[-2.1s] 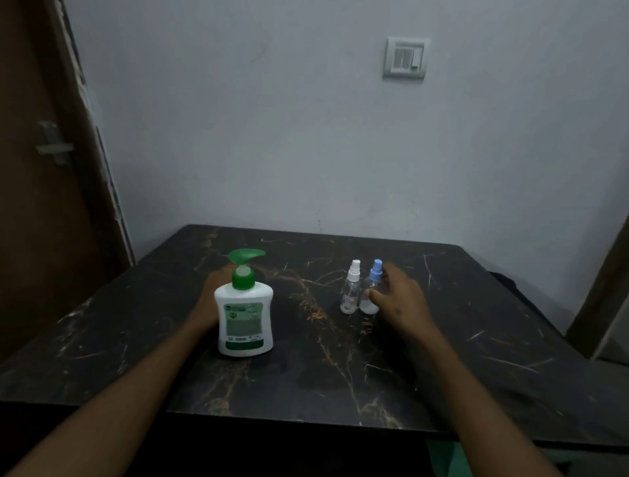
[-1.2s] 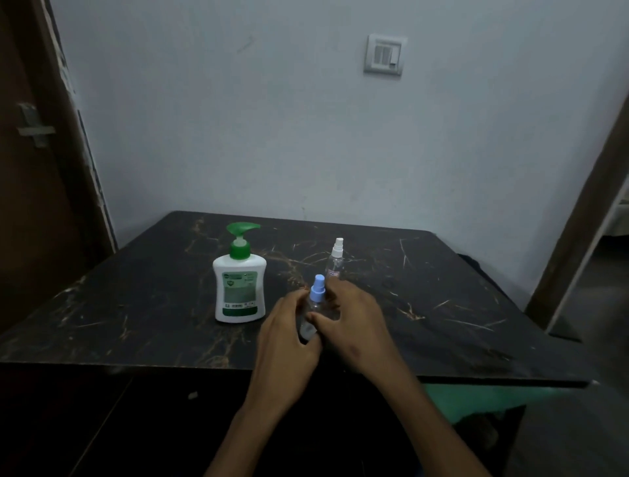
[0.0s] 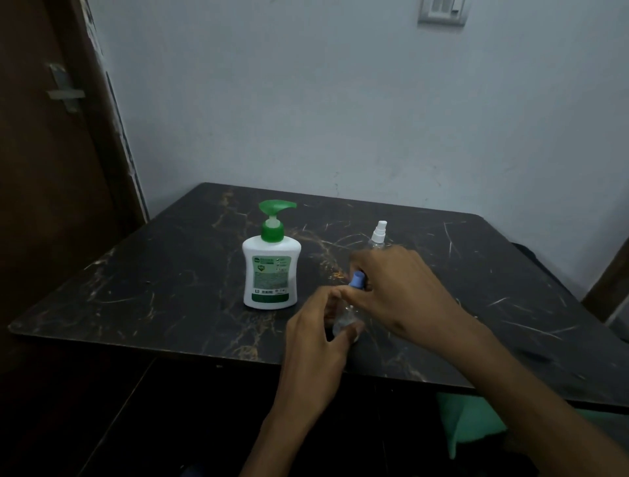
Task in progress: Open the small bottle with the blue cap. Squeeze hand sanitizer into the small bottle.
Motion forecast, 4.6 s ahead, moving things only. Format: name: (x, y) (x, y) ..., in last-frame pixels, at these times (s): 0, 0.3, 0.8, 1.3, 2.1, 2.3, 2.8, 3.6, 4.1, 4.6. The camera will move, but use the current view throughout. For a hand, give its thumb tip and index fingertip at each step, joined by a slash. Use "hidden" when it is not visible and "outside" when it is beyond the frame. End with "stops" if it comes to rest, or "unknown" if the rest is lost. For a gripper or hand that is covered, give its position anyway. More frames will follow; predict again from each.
small clear plastic bottle: (347, 315) (345, 319) (345, 316) (344, 317) (347, 314) (348, 314) (348, 314) (347, 312) (339, 269) (329, 259)
blue spray cap with tube: (358, 280) (357, 284) (354, 280) (356, 281) (403, 197) (384, 234) (345, 270) (355, 266) stops
left hand: (360, 321)/(357, 297) (357, 319)/(356, 300) (357, 320)/(354, 295) (357, 320)/(353, 297) (357, 320)/(351, 298) (357, 322)/(351, 298) (357, 321)/(353, 296) (355, 321)/(351, 296) (330, 268)/(320, 234) (271, 176)/(274, 182)
right hand: (338, 287)/(354, 286) (362, 294)/(345, 296) (345, 290)/(351, 289) (357, 293)/(343, 301) (401, 210)/(388, 207) (382, 238)/(376, 229) (339, 270)/(347, 270) (361, 352)/(363, 307) (332, 292)/(338, 273) (322, 276)/(330, 245)

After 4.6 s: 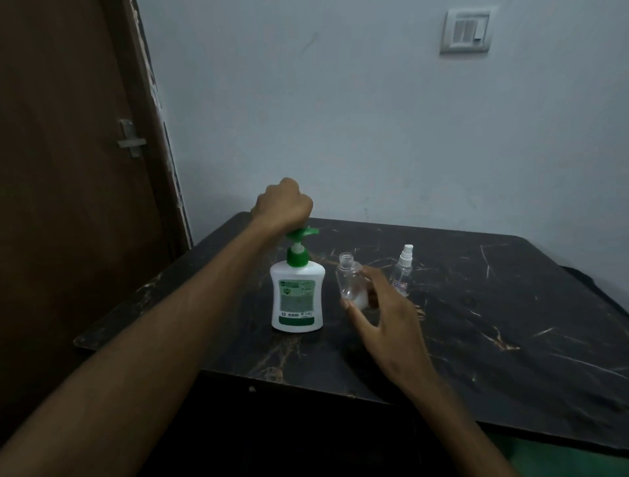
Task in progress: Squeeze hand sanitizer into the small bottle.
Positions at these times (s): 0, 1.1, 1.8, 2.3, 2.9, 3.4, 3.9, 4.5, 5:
small clear plastic bottle: (352, 283) (340, 259) (340, 261) stops
left hand: (298, 205)/(301, 210) (315, 222)/(322, 226) (312, 215)/(312, 217) (314, 211)/(316, 211) (316, 217)/(318, 221) (319, 219)/(323, 226) (320, 217)/(322, 226) (324, 214)/(326, 223) (326, 216)/(329, 224)
right hand: (344, 300)/(351, 270) (344, 287)/(358, 250) (340, 288)/(359, 248) (342, 290)/(359, 256) (341, 286)/(352, 266) (338, 289)/(350, 268) (335, 293)/(354, 261) (338, 291)/(351, 264) (340, 289)/(351, 264)

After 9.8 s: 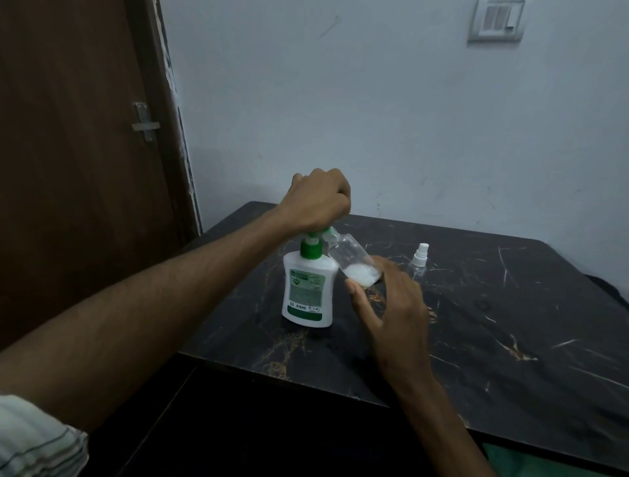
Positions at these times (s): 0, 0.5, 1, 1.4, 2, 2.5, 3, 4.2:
left hand: (338, 204)/(344, 212) (343, 211)/(348, 221) (346, 207)/(349, 218) (347, 206)/(351, 219) (348, 211)/(354, 226) (351, 208)/(354, 225) (345, 203)/(350, 218) (337, 213)/(354, 220)
right hand: (353, 282)/(366, 258) (351, 285)/(366, 263) (350, 288)/(366, 266) (350, 284)/(368, 264) (353, 283)/(369, 259) (350, 292)/(370, 255) (350, 291)/(366, 262) (352, 287)/(363, 275)

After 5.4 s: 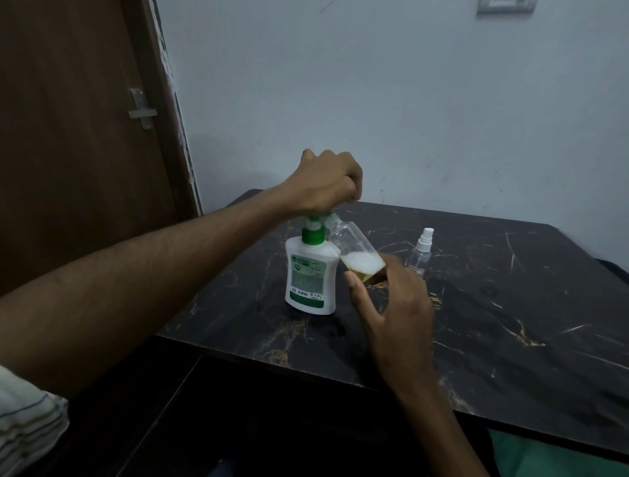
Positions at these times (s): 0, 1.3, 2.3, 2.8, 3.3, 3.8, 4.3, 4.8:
left hand: (346, 188)/(357, 200) (353, 198)/(358, 208) (354, 200)/(356, 210) (354, 197)/(354, 207) (353, 190)/(356, 201) (348, 200)/(349, 210) (339, 204)/(340, 201) (338, 202)/(338, 196)
right hand: (353, 274)/(363, 263) (348, 278)/(377, 237) (350, 276)/(366, 249) (349, 277)/(368, 250) (350, 278)/(367, 251) stops

